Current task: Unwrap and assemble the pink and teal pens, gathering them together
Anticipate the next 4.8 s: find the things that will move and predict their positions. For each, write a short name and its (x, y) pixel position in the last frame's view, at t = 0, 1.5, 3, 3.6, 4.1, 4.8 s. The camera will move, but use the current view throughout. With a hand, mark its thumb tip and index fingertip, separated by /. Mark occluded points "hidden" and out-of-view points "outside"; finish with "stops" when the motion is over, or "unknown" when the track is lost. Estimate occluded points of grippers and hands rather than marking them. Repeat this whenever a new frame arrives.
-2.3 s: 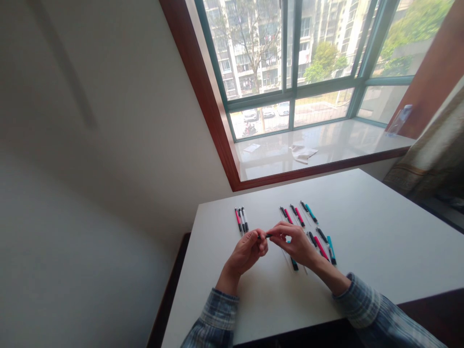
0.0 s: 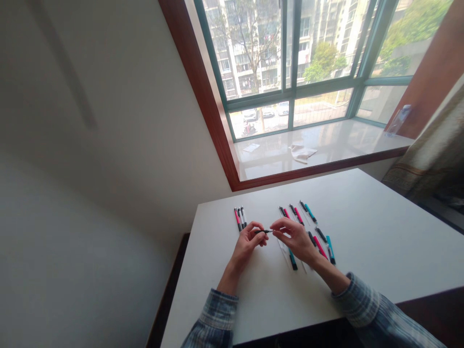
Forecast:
black pen grip section: (264, 231) (263, 231) (264, 233) (262, 229) (255, 226) (255, 227)
left hand: (266, 234)/(263, 231) (268, 234)/(265, 231) (269, 235)/(267, 233) (267, 232)/(265, 228) (259, 227)/(255, 224) (261, 231)/(261, 226)
right hand: (274, 232)/(272, 230) (271, 235)/(271, 234) (272, 234)/(273, 241) (270, 231)/(271, 239) (279, 223)/(276, 226) (289, 250)/(288, 246)

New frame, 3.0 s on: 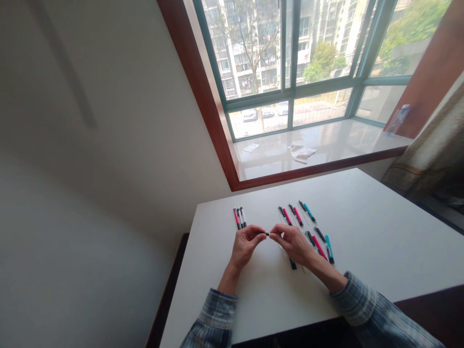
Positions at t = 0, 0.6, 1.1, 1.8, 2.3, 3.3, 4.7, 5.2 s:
black pen grip section: (263, 233) (261, 229) (254, 226) (254, 227) (255, 230) (250, 226) (257, 229) (259, 231)
teal pen barrel: (293, 263) (293, 263) (293, 263) (293, 263) (282, 249) (254, 237) (256, 240) (257, 240)
left hand: (268, 235)/(265, 233) (266, 232)/(264, 228) (257, 227)/(254, 224) (260, 231)/(260, 227) (260, 234)/(261, 229) (256, 231)/(256, 225) (262, 234)/(262, 228) (265, 235)/(264, 231)
right hand: (270, 234)/(272, 241) (268, 231)/(269, 239) (278, 223)/(275, 226) (288, 250)/(287, 246) (286, 251)/(284, 245) (282, 246)/(279, 249) (268, 224)/(268, 221) (265, 228)/(265, 228)

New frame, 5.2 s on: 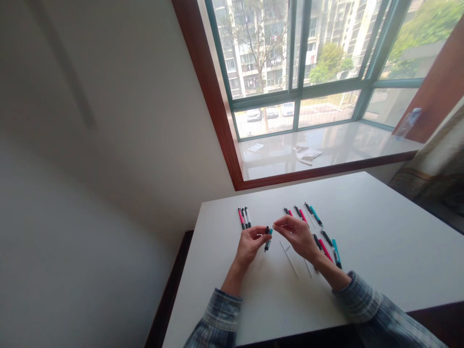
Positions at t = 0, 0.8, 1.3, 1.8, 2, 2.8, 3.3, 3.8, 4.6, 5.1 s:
black pen grip section: (267, 231) (267, 232) (267, 232) (254, 223) (251, 223) (246, 223) (245, 222) (259, 228) (263, 231) (252, 224)
teal pen barrel: (268, 240) (267, 240) (267, 241) (259, 234) (258, 233) (253, 234) (253, 234) (262, 242) (266, 242) (259, 234)
thin pen ink refill: (289, 260) (289, 260) (289, 260) (289, 260) (287, 257) (280, 265) (279, 266) (283, 215) (270, 226) (254, 217)
left hand: (274, 235)/(272, 231) (274, 236)/(272, 232) (273, 236)/(271, 232) (259, 228)/(256, 223) (257, 228)/(253, 222) (251, 227)/(248, 223) (250, 227)/(248, 222) (266, 233)/(265, 229) (269, 238)/(269, 234) (257, 229)/(259, 224)
right hand: (274, 228)/(274, 228) (273, 231)/(270, 232) (273, 231)/(270, 232) (287, 244)/(288, 248) (290, 258)/(290, 263) (294, 261)/(289, 267) (290, 261)/(287, 268) (282, 217)/(279, 218) (274, 230)/(271, 231) (287, 248)/(287, 253)

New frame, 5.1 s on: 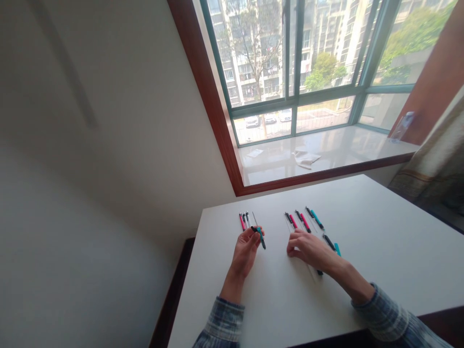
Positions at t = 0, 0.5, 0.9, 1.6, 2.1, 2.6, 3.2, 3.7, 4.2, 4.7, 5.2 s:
black pen grip section: (254, 229) (261, 231) (267, 232) (268, 232) (268, 232) (268, 233) (271, 231) (288, 206) (286, 206) (283, 212) (282, 214)
teal pen barrel: (262, 239) (264, 245) (267, 244) stops
thin pen ink refill: (256, 221) (268, 223) (274, 223) (276, 223) (274, 228) (274, 228) (275, 227) stops
small pen spring: (289, 253) (281, 206) (280, 212) (279, 214) (275, 225) (275, 225) hidden hidden hidden hidden hidden
left hand: (259, 234)/(261, 228) (268, 237)/(268, 234) (273, 237)/(272, 234) (274, 238)/(273, 234) (275, 238)/(274, 235) (276, 239)/(275, 236) (278, 237)/(277, 237) (274, 238)/(272, 236) stops
right hand: (290, 252)/(290, 257) (282, 208)/(280, 207) (283, 212)/(284, 208) (280, 216)/(280, 210) (276, 226)/(273, 218) (276, 225)/(273, 217) (271, 232)/(273, 231) (290, 203)/(285, 203) (287, 207)/(283, 205) (284, 211)/(280, 211) (281, 215)/(277, 214)

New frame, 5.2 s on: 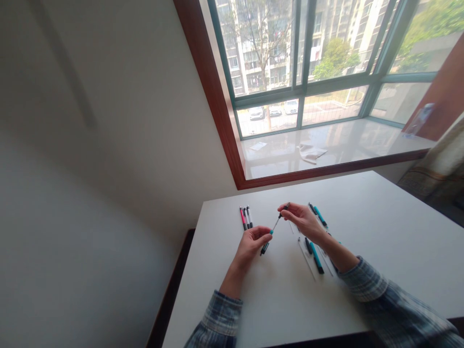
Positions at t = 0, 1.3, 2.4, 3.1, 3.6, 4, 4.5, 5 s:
black pen grip section: (283, 212) (277, 224) (275, 226) (276, 230) (278, 230) (277, 232) stops
left hand: (275, 236)/(273, 233) (274, 237)/(272, 232) (274, 236)/(272, 233) (275, 238)/(273, 234) (275, 238)/(274, 234) (276, 238)/(275, 235) (277, 237)/(278, 242) (275, 236)/(279, 244)
right hand: (282, 212)/(278, 211) (272, 230)/(276, 229) (276, 226)/(274, 222) (279, 224)/(275, 219) (277, 225)/(282, 229) (275, 227)/(282, 231) (273, 230)/(280, 234) (275, 228)/(275, 231)

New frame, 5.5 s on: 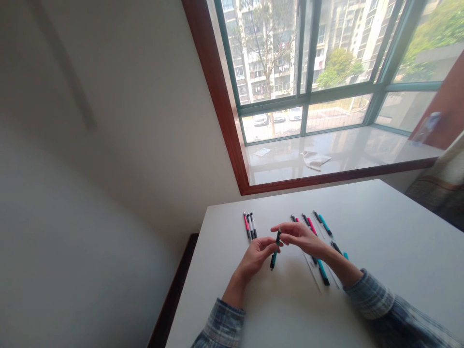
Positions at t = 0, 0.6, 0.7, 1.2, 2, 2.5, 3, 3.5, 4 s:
black pen grip section: (278, 237) (279, 236) (279, 236) (286, 222) (289, 223) (280, 239) (266, 228) (260, 235) (261, 235)
teal pen barrel: (274, 256) (272, 252) (273, 252) (276, 238) (273, 230) (264, 231) (258, 218) (256, 224) (257, 224)
left hand: (280, 244)/(284, 252) (278, 242)/(281, 255) (279, 242)/(281, 255) (269, 236)/(281, 238) (257, 237)/(265, 232) (242, 228)/(249, 223) (228, 228)/(240, 216) (231, 228)/(243, 216) (232, 228)/(243, 218)
right hand: (280, 237)/(274, 235) (279, 235)/(279, 237) (279, 236)/(280, 237) (286, 220)/(286, 224) (287, 223)/(285, 225) (279, 239)/(274, 235) (267, 230)/(265, 231) (259, 236)/(257, 234) (266, 236)/(261, 237)

